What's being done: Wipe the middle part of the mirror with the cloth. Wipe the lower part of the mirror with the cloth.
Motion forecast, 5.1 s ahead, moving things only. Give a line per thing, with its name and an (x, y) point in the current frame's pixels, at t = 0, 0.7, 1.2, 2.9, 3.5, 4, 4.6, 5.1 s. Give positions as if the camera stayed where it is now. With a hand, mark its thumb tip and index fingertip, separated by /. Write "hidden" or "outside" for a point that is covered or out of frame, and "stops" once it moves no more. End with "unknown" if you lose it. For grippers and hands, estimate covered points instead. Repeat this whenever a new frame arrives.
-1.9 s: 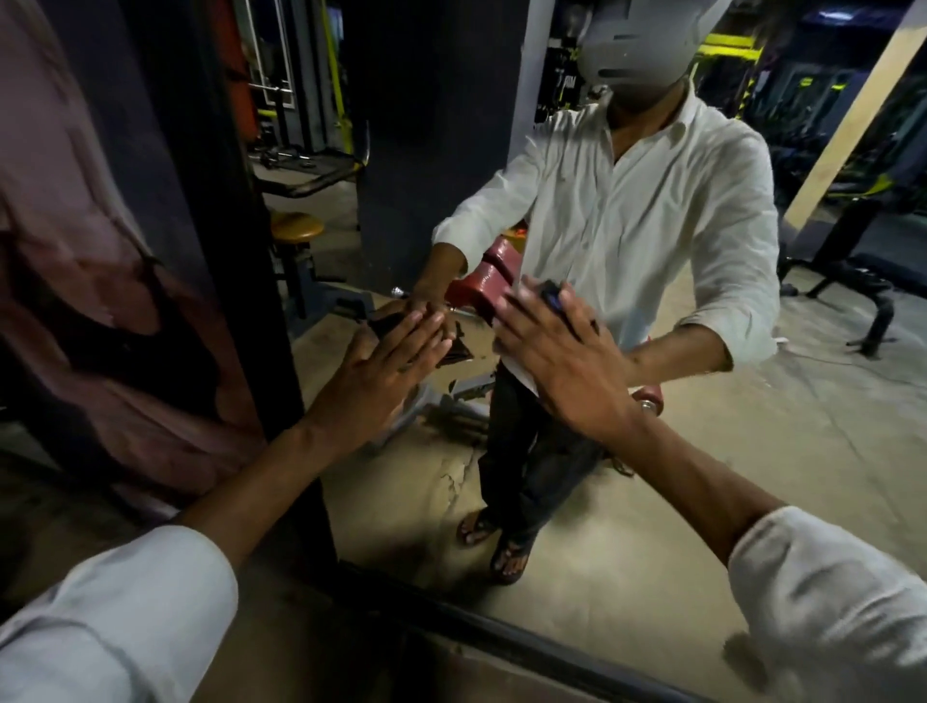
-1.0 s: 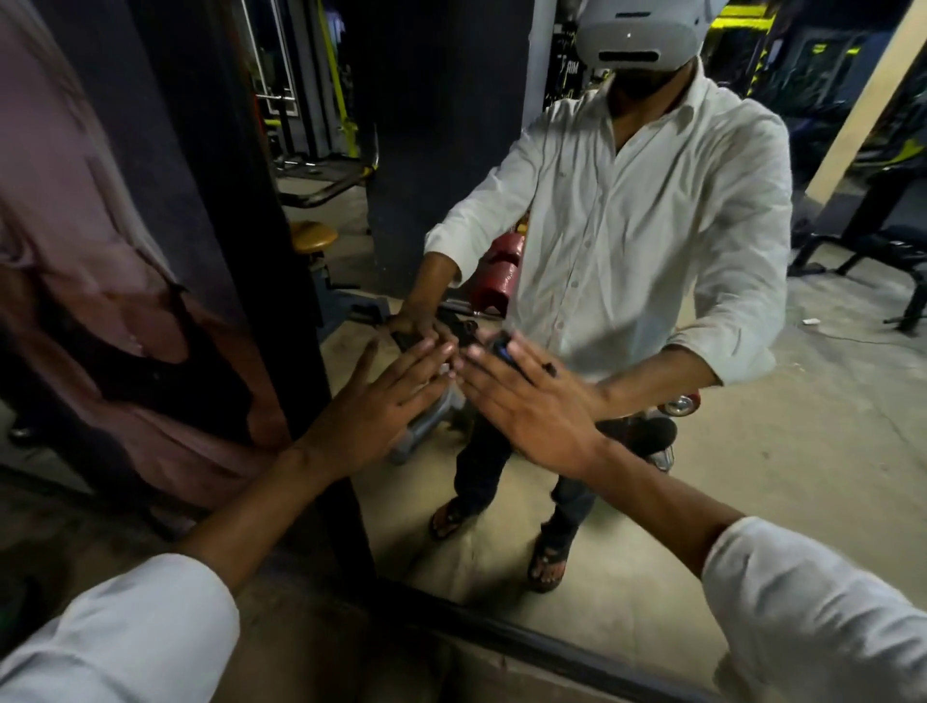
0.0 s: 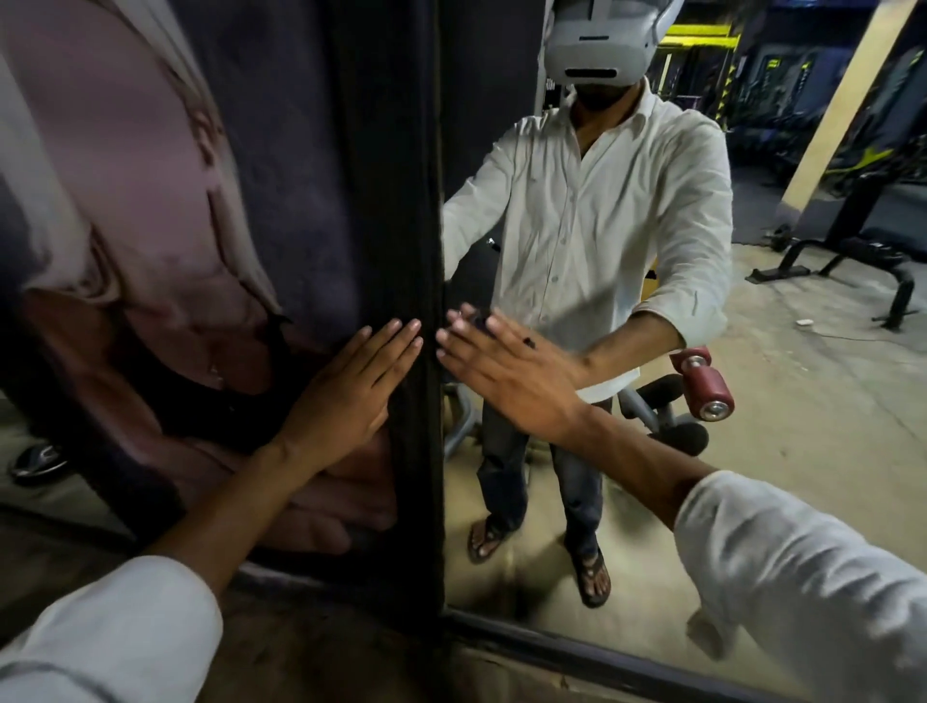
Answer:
small grey and blue cloth: (479, 325) (481, 436) (558, 425) (572, 429) (577, 436) (546, 454) (470, 382) (448, 480)
left hand: (378, 394)/(414, 332) (401, 440)/(437, 379) (453, 431)/(488, 385) (499, 436)/(503, 391) (501, 437)/(497, 404) (460, 442)/(439, 403) (439, 434)/(414, 398) (416, 446)/(407, 418)
right hand: (479, 376)/(446, 339) (490, 471)/(478, 468) (580, 459)/(552, 433) (554, 458)/(534, 428) (552, 459)/(539, 437) (553, 470)/(543, 437) (482, 395)/(468, 357) (459, 496)/(436, 480)

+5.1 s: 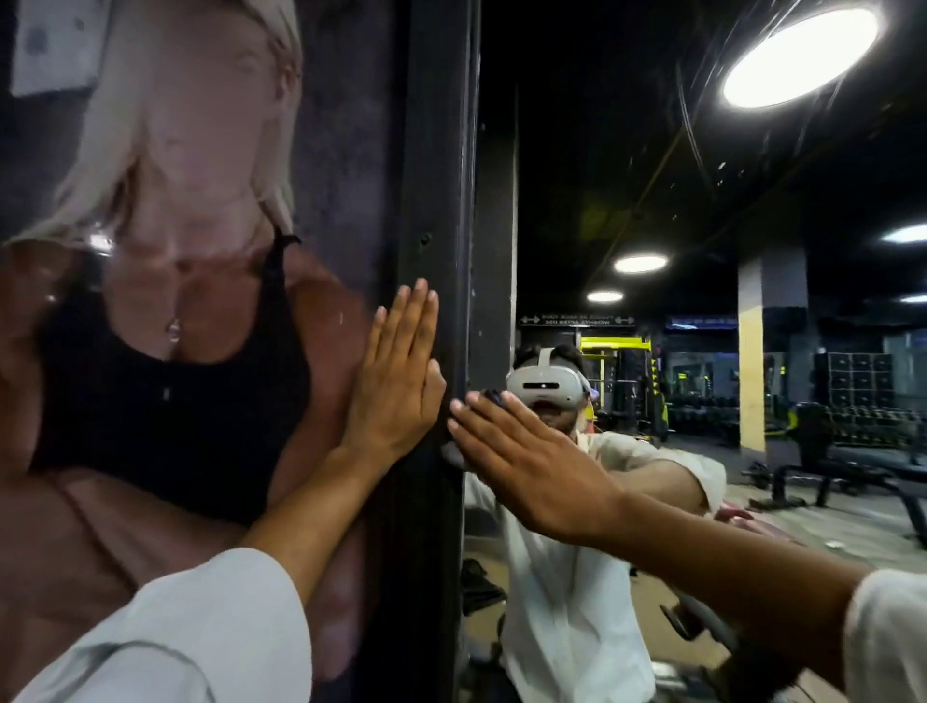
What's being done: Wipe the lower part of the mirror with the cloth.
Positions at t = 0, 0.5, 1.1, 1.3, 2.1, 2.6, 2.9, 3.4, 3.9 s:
small grey and blue cloth: (475, 423) (467, 423) (482, 545) (484, 622) (493, 366) (561, 331) (524, 630) (530, 633) (587, 399)
left hand: (431, 359)/(426, 295) (446, 383)/(427, 322) (451, 478)/(435, 413) (453, 474)/(435, 408) (459, 356)/(454, 289) (483, 416)/(499, 351) (495, 474)/(504, 406) (497, 479)/(506, 410) (541, 410)/(551, 338)
right hand: (490, 468)/(458, 415) (489, 446)/(477, 389) (494, 583)/(474, 528) (490, 685)/(458, 626) (499, 407)/(487, 347) (573, 356)/(578, 303) outside/(495, 660) (549, 695)/(505, 650) (611, 416)/(569, 371)

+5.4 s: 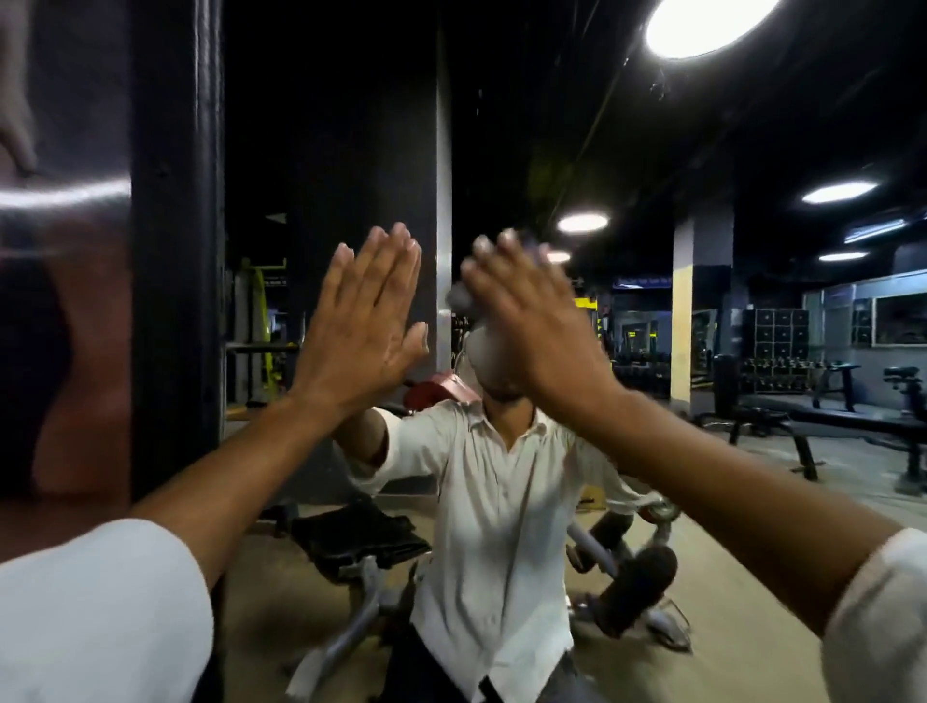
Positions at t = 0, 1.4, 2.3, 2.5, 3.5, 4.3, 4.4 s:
small grey and blue cloth: (472, 290) (514, 474) (585, 372) (595, 408) (643, 584) (791, 224) (776, 244)
left hand: (420, 318)/(404, 241) (430, 479)/(443, 414) (464, 397)/(473, 342) (488, 363)/(476, 285) (576, 489)/(596, 428) (689, 351)/(681, 266) (697, 359)/(684, 274)
right hand: (494, 315)/(474, 252) (533, 495)/(523, 437) (594, 397)/(602, 335) (532, 397)/(509, 339) (651, 660)/(615, 613) (818, 240)/(810, 185) (801, 259)/(798, 203)

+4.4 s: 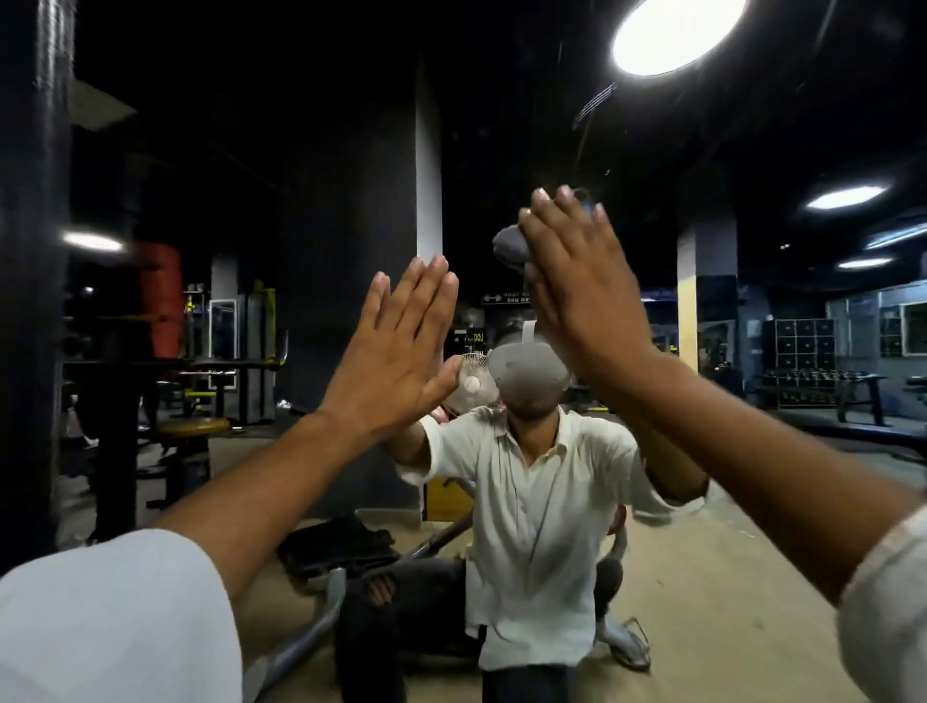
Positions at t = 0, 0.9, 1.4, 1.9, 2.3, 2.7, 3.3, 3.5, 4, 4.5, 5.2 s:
small grey and blue cloth: (516, 244) (508, 617) (528, 569) (559, 431) (652, 207) (661, 247) (627, 475) (612, 628) (620, 637) (726, 418) (798, 248)
left hand: (460, 352)/(444, 274) (489, 528)/(520, 470) (465, 484)/(479, 421) (494, 422)/(498, 355) (519, 369)/(515, 294) (524, 374)/(518, 300) (551, 454)/(551, 378) (552, 499)/(568, 428) (553, 501)/(569, 431) (600, 432)/(614, 366) (667, 368)/(664, 284)
right hand: (535, 257)/(532, 206) (515, 691)/(473, 647) (537, 631)/(504, 570) (588, 456)/(543, 402) (658, 225)/(677, 173) (682, 264)/(683, 206) (645, 504)/(637, 441) (640, 691)/(582, 654) outside/(595, 661) (751, 440)/(719, 377) (820, 268)/(820, 209)

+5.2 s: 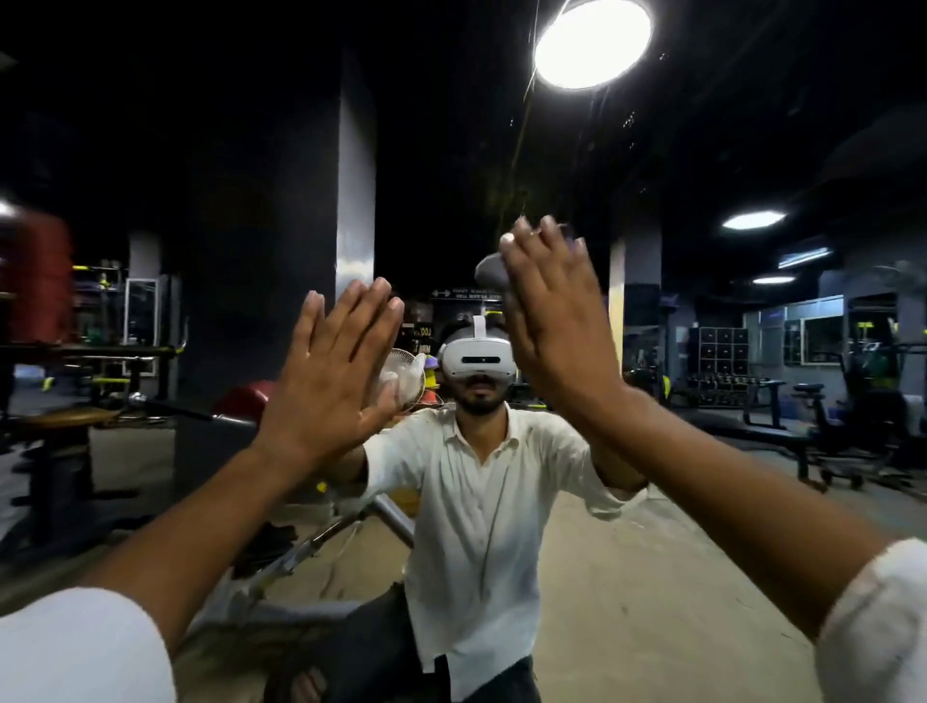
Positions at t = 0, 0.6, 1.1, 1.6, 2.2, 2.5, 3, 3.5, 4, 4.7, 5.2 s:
small grey and blue cloth: (497, 270) (485, 600) (570, 352) (546, 368) (627, 306) (583, 538) (592, 647) (633, 514) (632, 313) (719, 503) (720, 592)
left hand: (393, 376)/(386, 296) (442, 496)/(404, 412) (436, 494)/(407, 415) (461, 382)/(459, 309) (497, 448)/(507, 372) (521, 501)/(523, 424) (530, 527)/(556, 461) (544, 477)/(564, 418) (592, 366)/(587, 289) (613, 510)/(625, 442) (619, 535)/(632, 459)
right hand: (514, 290)/(515, 236) (492, 679)/(452, 632) (591, 370)/(598, 316) (566, 378)/(540, 323) (643, 325)/(649, 266) (594, 576)/(574, 523) outside/(565, 680) (654, 531)/(627, 477) (654, 330)/(646, 272) (743, 522)/(738, 468) (731, 633)/(698, 592)

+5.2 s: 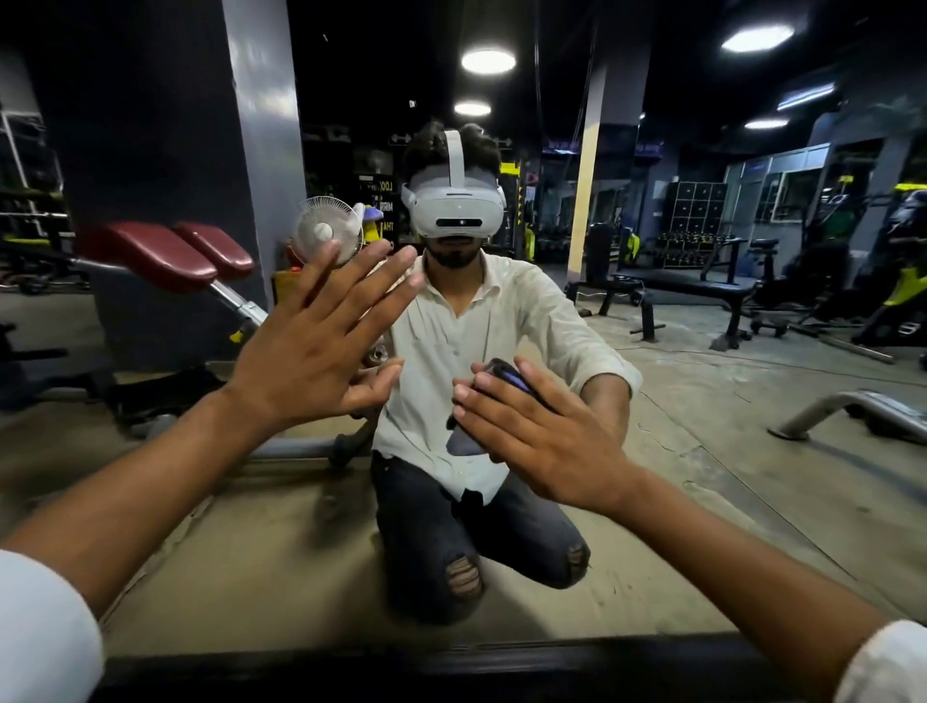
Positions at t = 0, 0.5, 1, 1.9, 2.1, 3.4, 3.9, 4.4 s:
small grey and blue cloth: (492, 394) (514, 316) outside (548, 381) (567, 353) outside (652, 79) (644, 307)
left hand: (396, 344)/(400, 259) (413, 363)/(403, 262) (479, 164)/(494, 49) (467, 357)/(483, 286) (475, 380)/(493, 310) (601, 163)/(589, 38) (610, 196)/(580, 70) (593, 297)/(587, 183)
right hand: (501, 429)/(465, 394) (535, 334)/(521, 275) (633, 10)/outside (558, 423)/(522, 390) (593, 366)/(582, 315) (756, 23)/outside (670, 107)/(668, 22) (659, 337)/(642, 283)

